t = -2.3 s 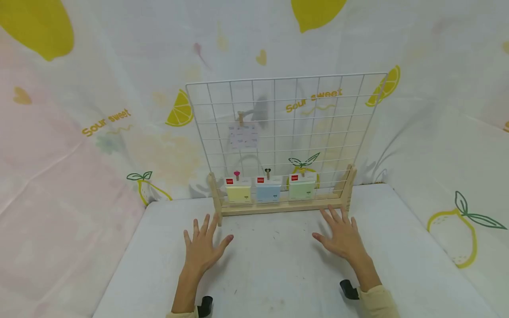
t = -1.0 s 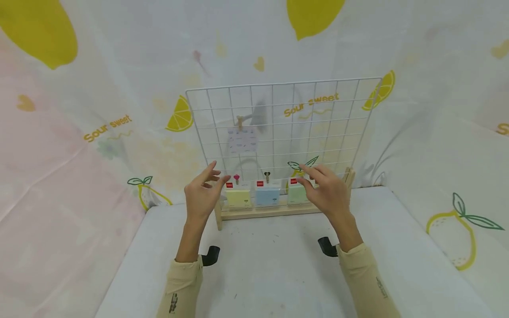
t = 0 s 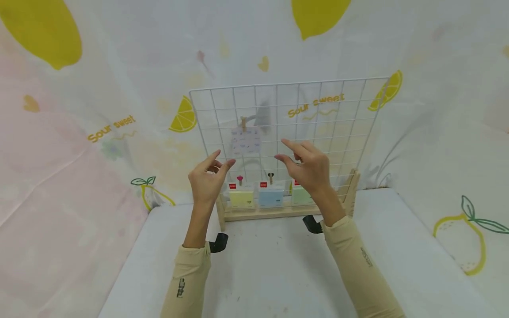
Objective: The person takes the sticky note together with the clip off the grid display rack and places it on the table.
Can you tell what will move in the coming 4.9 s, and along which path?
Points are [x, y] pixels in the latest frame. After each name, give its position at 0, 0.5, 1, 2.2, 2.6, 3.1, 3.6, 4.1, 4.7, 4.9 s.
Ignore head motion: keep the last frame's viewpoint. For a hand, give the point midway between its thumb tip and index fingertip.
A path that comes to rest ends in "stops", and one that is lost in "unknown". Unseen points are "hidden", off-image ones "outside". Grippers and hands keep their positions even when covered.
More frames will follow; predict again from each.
left hand: [222, 156] [225, 153] [227, 148] [234, 146] stops
right hand: [274, 149] [264, 138] [253, 127] [240, 118] stops

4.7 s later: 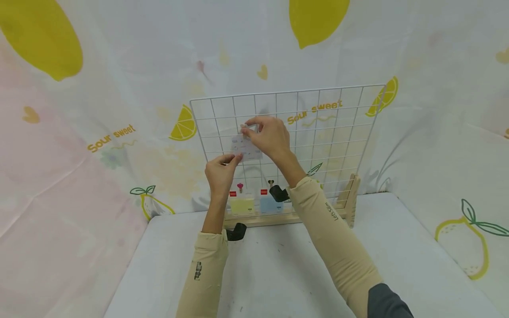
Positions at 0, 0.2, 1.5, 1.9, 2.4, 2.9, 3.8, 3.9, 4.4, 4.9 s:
pale purple patterned note: [246, 148] [246, 148] [246, 149] [246, 150] [243, 157] [235, 160] [213, 177] [210, 179] [200, 188] [193, 199]
pale wooden clip: [243, 128] [244, 128] [244, 129] [246, 130] [253, 135] [264, 140] [297, 155] [301, 157] [315, 168] [332, 182]
left hand: [235, 155] [235, 156] [234, 157] [234, 159] [231, 166] [223, 172] [200, 189] [198, 191] [187, 199] [178, 209]
right hand: [239, 126] [239, 126] [239, 126] [241, 125] [248, 130] [259, 138] [292, 154] [296, 156] [312, 167] [329, 182]

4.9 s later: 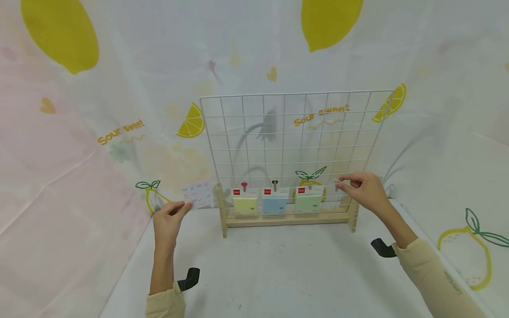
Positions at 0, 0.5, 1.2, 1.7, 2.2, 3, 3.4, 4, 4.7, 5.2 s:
pale purple patterned note: [198, 195] [197, 204] [201, 216] [203, 225] [204, 229] [204, 234] [204, 235] [201, 244] stops
pale wooden clip: [336, 185] [347, 198] [356, 219] [361, 230] [364, 235] [364, 238] stops
left hand: [183, 204] [180, 214] [184, 227] [186, 235] [187, 240] [186, 245] [185, 250] [187, 248] [198, 234] [205, 229]
right hand: [333, 184] [345, 199] [353, 217] [358, 228] [361, 234] [363, 236] [361, 237] [360, 235] [345, 221] [328, 215]

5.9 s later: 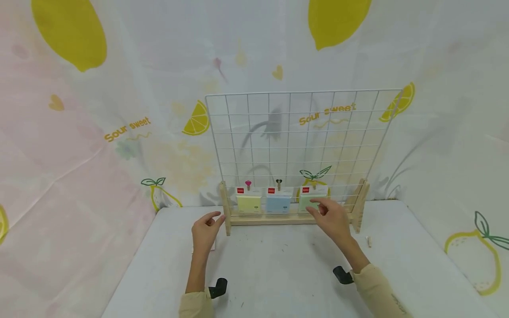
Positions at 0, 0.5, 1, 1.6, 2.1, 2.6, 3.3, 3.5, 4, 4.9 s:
left hand: [218, 216] [225, 212] [230, 209] [232, 207] [232, 207] [234, 206] stops
right hand: [304, 207] [289, 203] [274, 200] [261, 194] [252, 190] [244, 185] stops

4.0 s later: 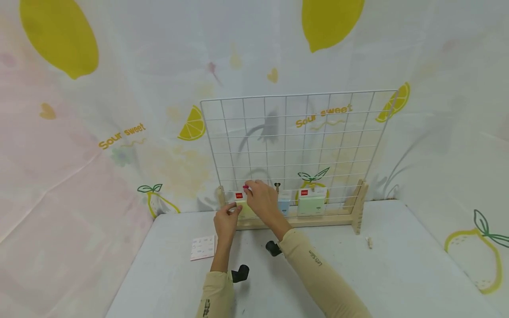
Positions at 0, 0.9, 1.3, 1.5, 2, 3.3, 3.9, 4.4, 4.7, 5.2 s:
yellow sticky note pack: [244, 207] [246, 209] [246, 211] [247, 212] [243, 215] [231, 222] [222, 226] [209, 231] [203, 236] [199, 242]
wooden clip with pink decoration: [246, 188] [247, 189] [247, 188] [247, 188] [256, 190] [278, 200] [294, 206] [309, 212] [322, 217] [344, 223]
left hand: [234, 205] [234, 207] [234, 209] [234, 210] [228, 214] [216, 219] [205, 225] [192, 231] [187, 235] [182, 241]
right hand: [240, 187] [240, 189] [240, 187] [241, 188] [248, 191] [273, 198] [290, 205] [306, 212] [318, 215] [341, 221]

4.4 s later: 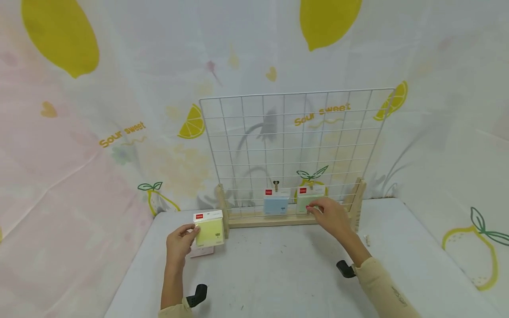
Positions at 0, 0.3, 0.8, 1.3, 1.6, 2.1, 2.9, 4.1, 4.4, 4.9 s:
yellow sticky note pack: [208, 229] [202, 233] [197, 239] [194, 241] [192, 242] [192, 246] stops
wooden clip with pink decoration: [308, 210] [320, 214] [342, 221] [358, 226] [370, 231] [375, 239] [376, 241] hidden hidden hidden
left hand: [192, 229] [187, 232] [182, 239] [177, 242] [175, 243] [174, 246] [175, 252] [192, 237] [202, 235] [216, 232]
right hand: [304, 210] [317, 213] [339, 219] [356, 224] [368, 230] [374, 238] [376, 240] [366, 227] [360, 222] [349, 215]

